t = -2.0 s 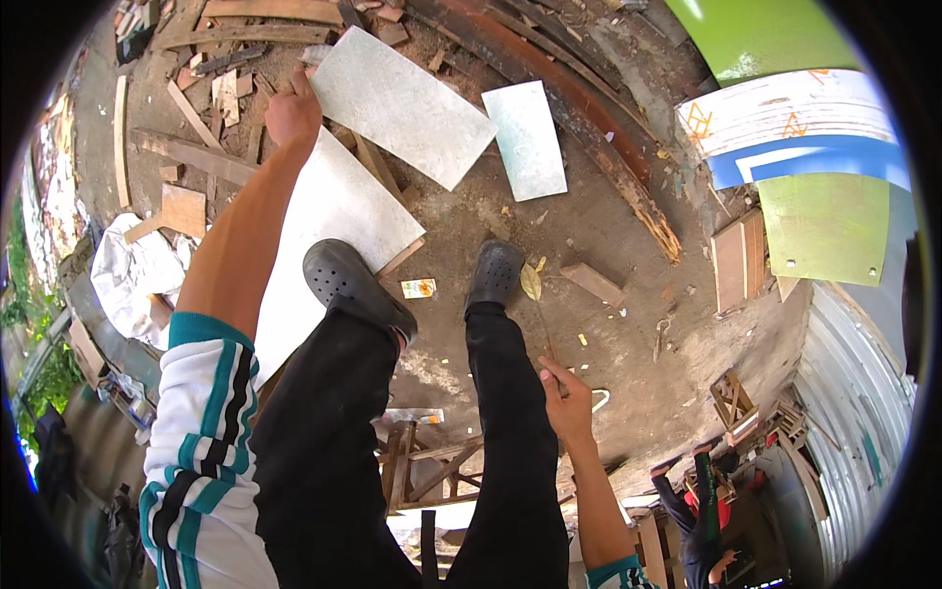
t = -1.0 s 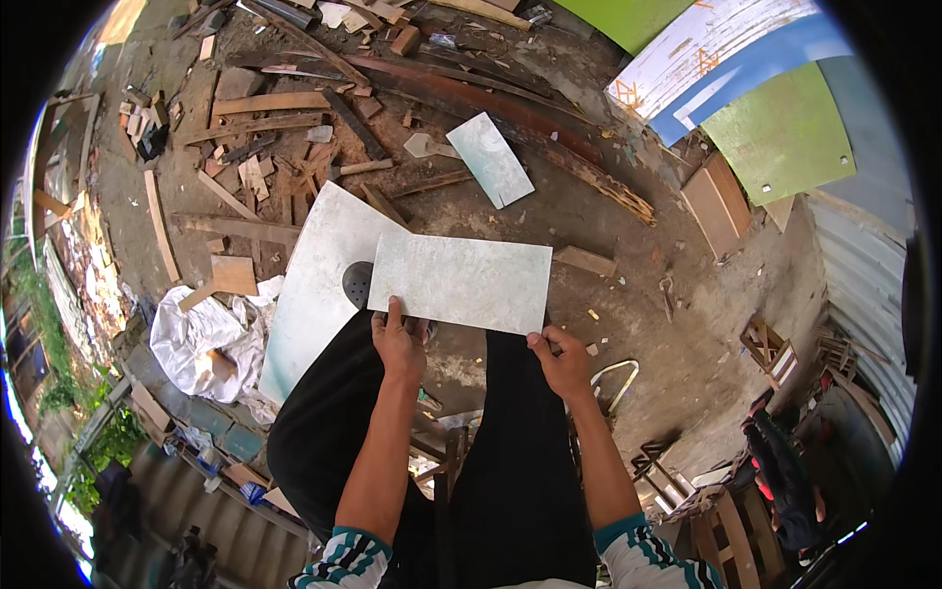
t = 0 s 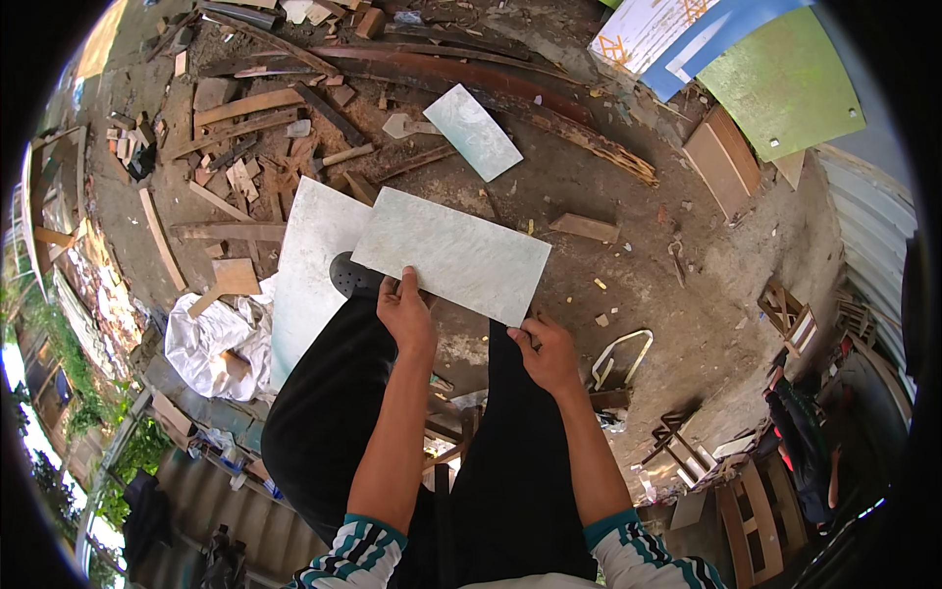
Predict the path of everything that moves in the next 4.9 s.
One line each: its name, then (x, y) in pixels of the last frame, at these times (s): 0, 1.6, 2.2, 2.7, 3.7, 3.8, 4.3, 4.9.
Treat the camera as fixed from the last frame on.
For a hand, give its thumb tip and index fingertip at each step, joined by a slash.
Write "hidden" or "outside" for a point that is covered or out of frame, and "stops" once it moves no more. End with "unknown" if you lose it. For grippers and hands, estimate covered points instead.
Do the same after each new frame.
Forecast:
white rectangular panel with bluish back: (452, 256) (557, 237) (528, 250) (478, 259) (412, 206) (411, 206) (329, 163) (315, 197)
long white sheet with teal corner: (312, 272) (312, 272) (312, 272) (312, 272) (336, 279) (338, 277) (327, 305) (326, 358)
left hand: (409, 269)/(407, 268) (501, 317)/(506, 325) (479, 300)/(485, 303) (436, 324)/(448, 325) (365, 283)/(410, 270) (367, 285)/(409, 269) (361, 359)/(393, 341) (389, 420)/(395, 435)
right hand: (513, 331)/(521, 334) (589, 293)/(578, 295) (560, 306)/(554, 306) (513, 311)/(513, 315) (445, 242)/(462, 245) (443, 238)/(460, 242) (360, 169)/(382, 166) (341, 197)/(365, 196)

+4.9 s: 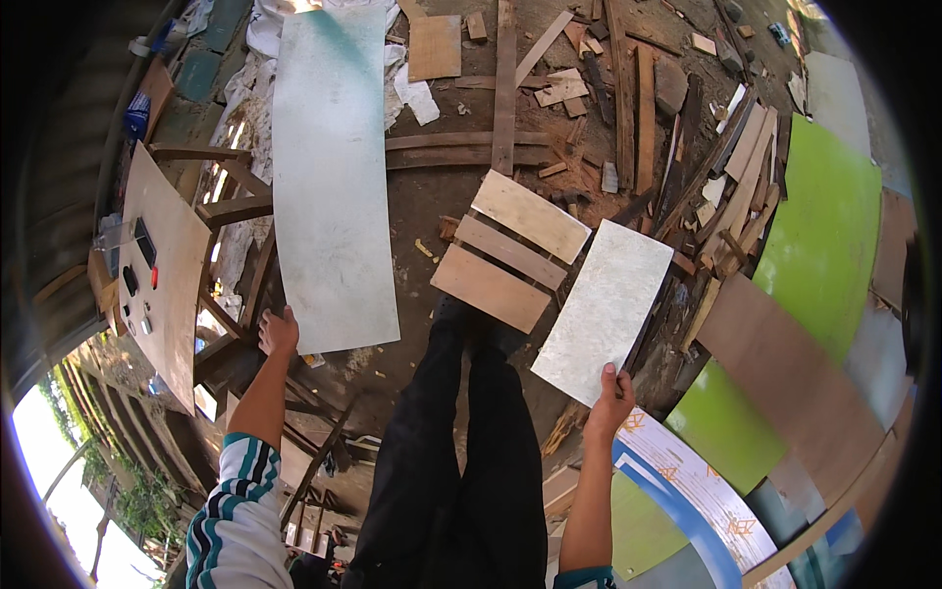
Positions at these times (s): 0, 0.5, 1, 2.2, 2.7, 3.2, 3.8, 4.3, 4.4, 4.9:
white rectangular panel with bluish back: (603, 312) (622, 334) (623, 317) (607, 238) (565, 208) (560, 193) (519, 180) (498, 188) (502, 186) (504, 151)
long white sheet with teal corner: (334, 184) (354, 97) stops
small slatted wooden stool: (511, 252) (523, 251) (518, 248) (455, 329) (471, 308) stops
hand saw: hidden hidden hidden hidden (599, 209) (581, 195) (560, 179) (541, 184) (561, 183) (569, 208)
left hand: (292, 306)/(270, 308) (519, 245)/(502, 226) (539, 257)/(537, 216) (489, 330)/(480, 301) (498, 319)/(478, 295) (508, 281)/(491, 273) (503, 168)/(507, 182) (483, 164)/(493, 179) (481, 164)/(488, 178) (467, 143)/(478, 144)
right hand: (610, 366)/(602, 374) (626, 382)/(617, 388) (615, 355)/(609, 364) (625, 274)/(619, 279) (586, 230)/(592, 231) (574, 212)/(581, 210) (521, 226)/(528, 222) (513, 235)/(520, 226) (524, 236)/(532, 223) (522, 271)/(536, 241)

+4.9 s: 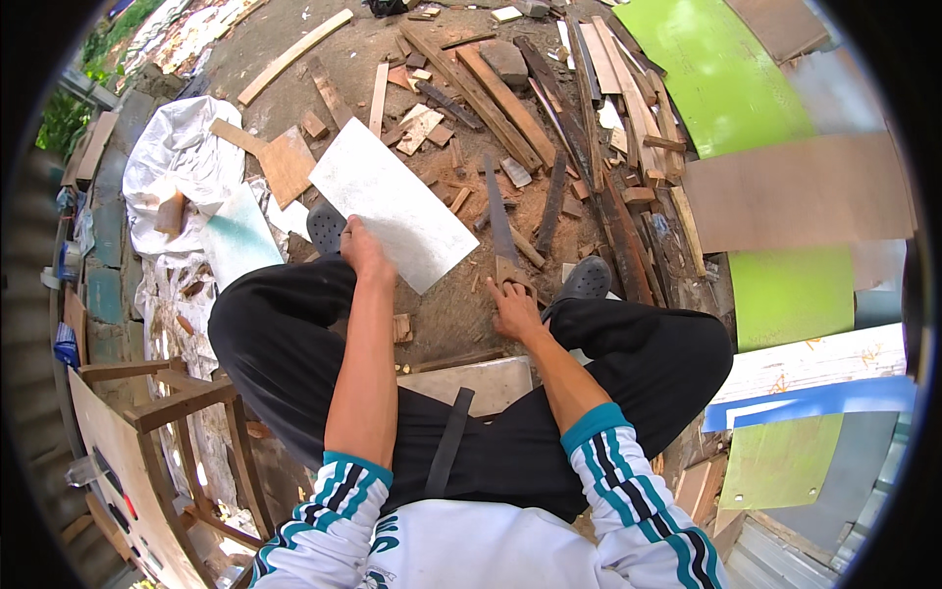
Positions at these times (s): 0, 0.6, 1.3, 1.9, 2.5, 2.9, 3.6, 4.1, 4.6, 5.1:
white rectangular panel with bluish back: (391, 203) (364, 230) (422, 274) (468, 243) stops
hand saw: (500, 228) (458, 192) (477, 184) stops
black plastic bag: (386, 6) (386, 6) (386, 6) (386, 6) (386, 6) (386, 6) outside (386, 1) (361, 17) (447, 111)
left hand: (350, 216)/(362, 213) (329, 239)/(337, 234) (389, 268)/(393, 271) (407, 138)/(392, 132) (387, 81)/(368, 77) (390, 85)/(369, 82) unknown
right hand: (499, 320)/(491, 280) (458, 272)/(455, 244) (471, 256)/(464, 271) (483, 151)/(486, 150) (394, 31)/(395, 26) (371, 3)/(373, 3) outside (374, 10)/(380, 13) outside (474, 74)/(472, 77)

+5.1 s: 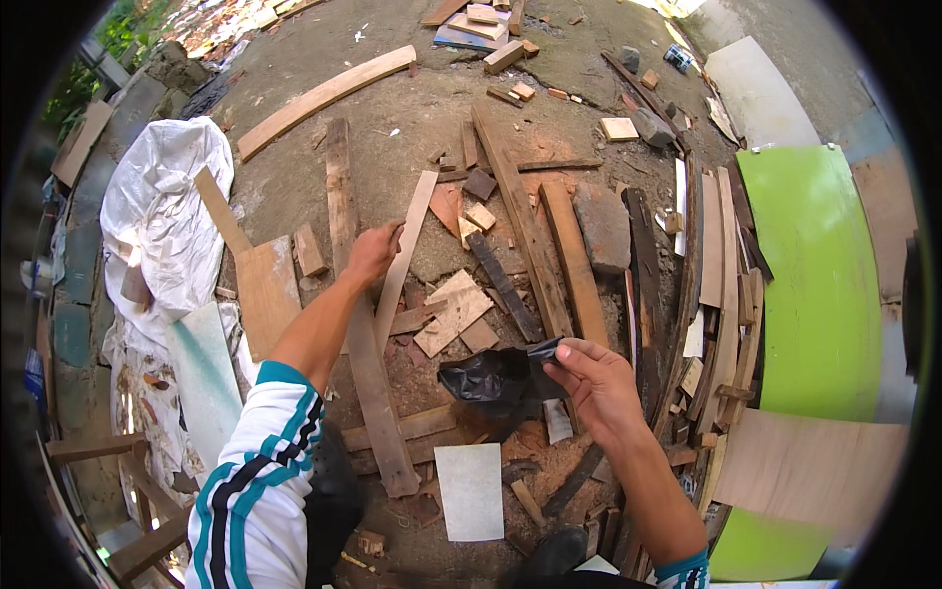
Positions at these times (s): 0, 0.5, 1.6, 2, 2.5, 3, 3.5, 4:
small teal-stained white panel: (585, 539) (585, 539) (585, 539) (585, 539) (585, 539) (585, 539) (585, 539) (578, 578)
black plastic bag: (497, 383) (521, 458) (494, 549) (508, 581) outside outside (550, 587) outside
left hand: (406, 230)/(404, 225) (446, 347)/(437, 346) (427, 509)/(436, 496) (456, 517)/(467, 502) (591, 571)/(590, 563) (558, 572)/(547, 542) (527, 566)/(527, 545) (520, 564)/(519, 542)
right hand: (565, 348)/(560, 342) (622, 481)/(628, 466) (571, 575)/(582, 553) (577, 588)/(588, 571) outside outside outside/(601, 579) (583, 573)/(601, 559)

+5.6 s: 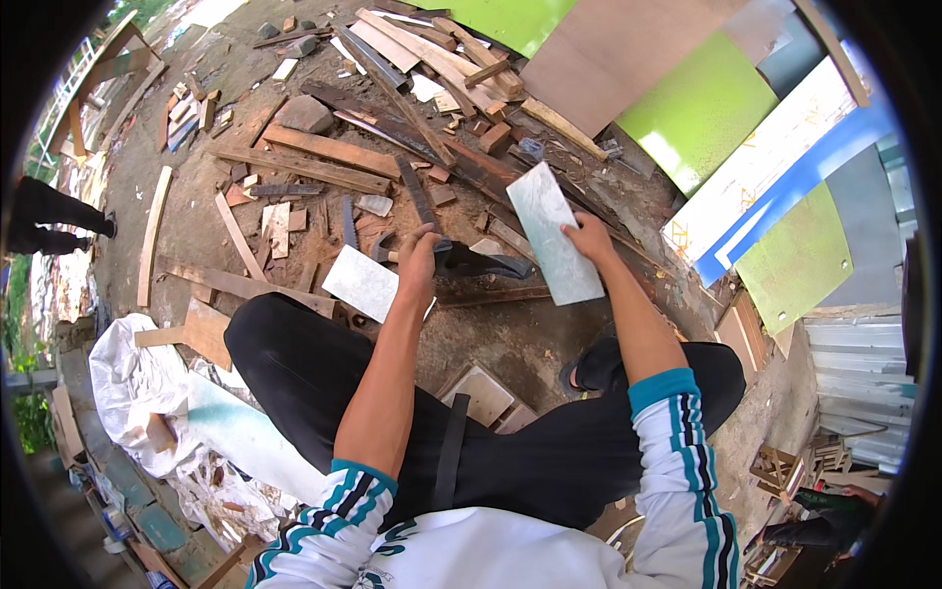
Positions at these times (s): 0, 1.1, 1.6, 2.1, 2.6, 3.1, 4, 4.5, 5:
white rectangular panel with bluish back: (365, 284) (365, 284) (365, 284) (378, 292) (377, 291) (395, 289) (384, 318) (394, 301) (386, 311)
small teal-stained white panel: (555, 234) (550, 167) (493, 163) (448, 196) (479, 221) (501, 300) (495, 313) (490, 313) (482, 339)
black plastic bag: (478, 262) (422, 232) (392, 207) stops
dark brown wooden stick: (493, 296) (493, 296) (493, 296) (493, 296) (493, 296) (493, 296) (493, 296) (493, 296) (466, 290)
left hand: (435, 239)/(435, 230) (414, 176)/(410, 172) (366, 215)/(361, 213) (386, 313)/(372, 331) (385, 306)/(369, 326) (375, 290)/(369, 290) (357, 326)/(360, 345) (356, 306)/(371, 325) (355, 305)/(363, 319)
right hand: (565, 233)/(571, 227) (569, 186)/(579, 190) (545, 187)/(556, 188) (525, 225)/(526, 221) (533, 254)/(528, 250) (501, 319)/(498, 312) (518, 300)/(516, 291) (519, 307)/(517, 290) (509, 273)/(504, 255)

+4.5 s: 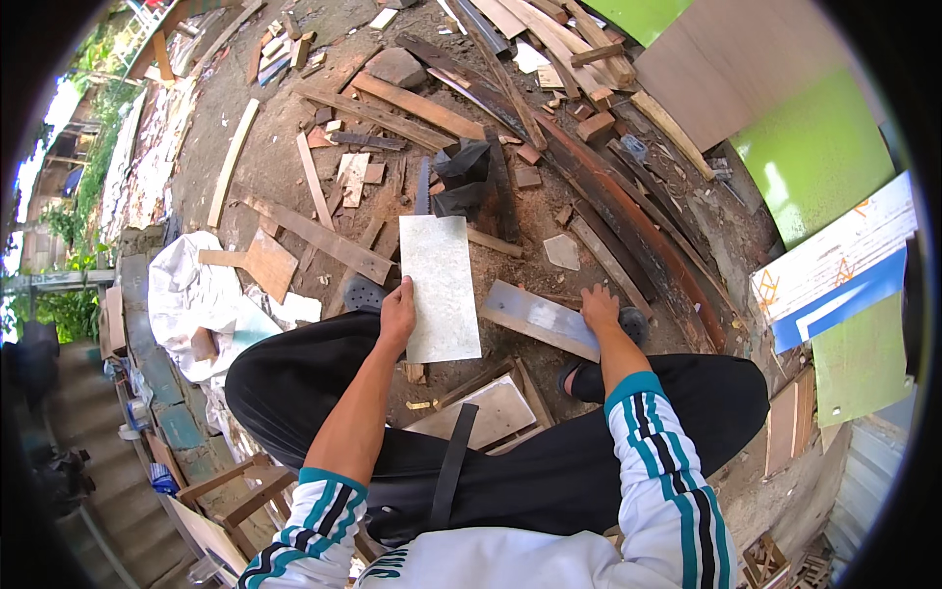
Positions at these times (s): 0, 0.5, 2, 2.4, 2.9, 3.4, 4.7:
white rectangular panel with bluish back: (439, 287) (434, 290) (510, 240) (497, 253) (480, 249) (484, 210) (494, 229)
small teal-stained white panel: (542, 320) (514, 357) stops
dark brown wooden stick: (559, 300) (530, 282) (583, 193) (569, 187) (542, 178) (540, 181) (628, 171)
left hand: (407, 276)/(420, 297) (407, 274)/(415, 289) (472, 213)/(491, 232) (457, 177)/(465, 172) (393, 174)/(401, 171) (515, 214)/(488, 202) (452, 173)/(466, 176)
right hand: (583, 312)/(586, 294) (578, 277)/(579, 256) (556, 263)/(577, 246) (556, 272)/(579, 247) (547, 268)/(568, 241) (539, 268)/(561, 244) (570, 268)/(591, 246)

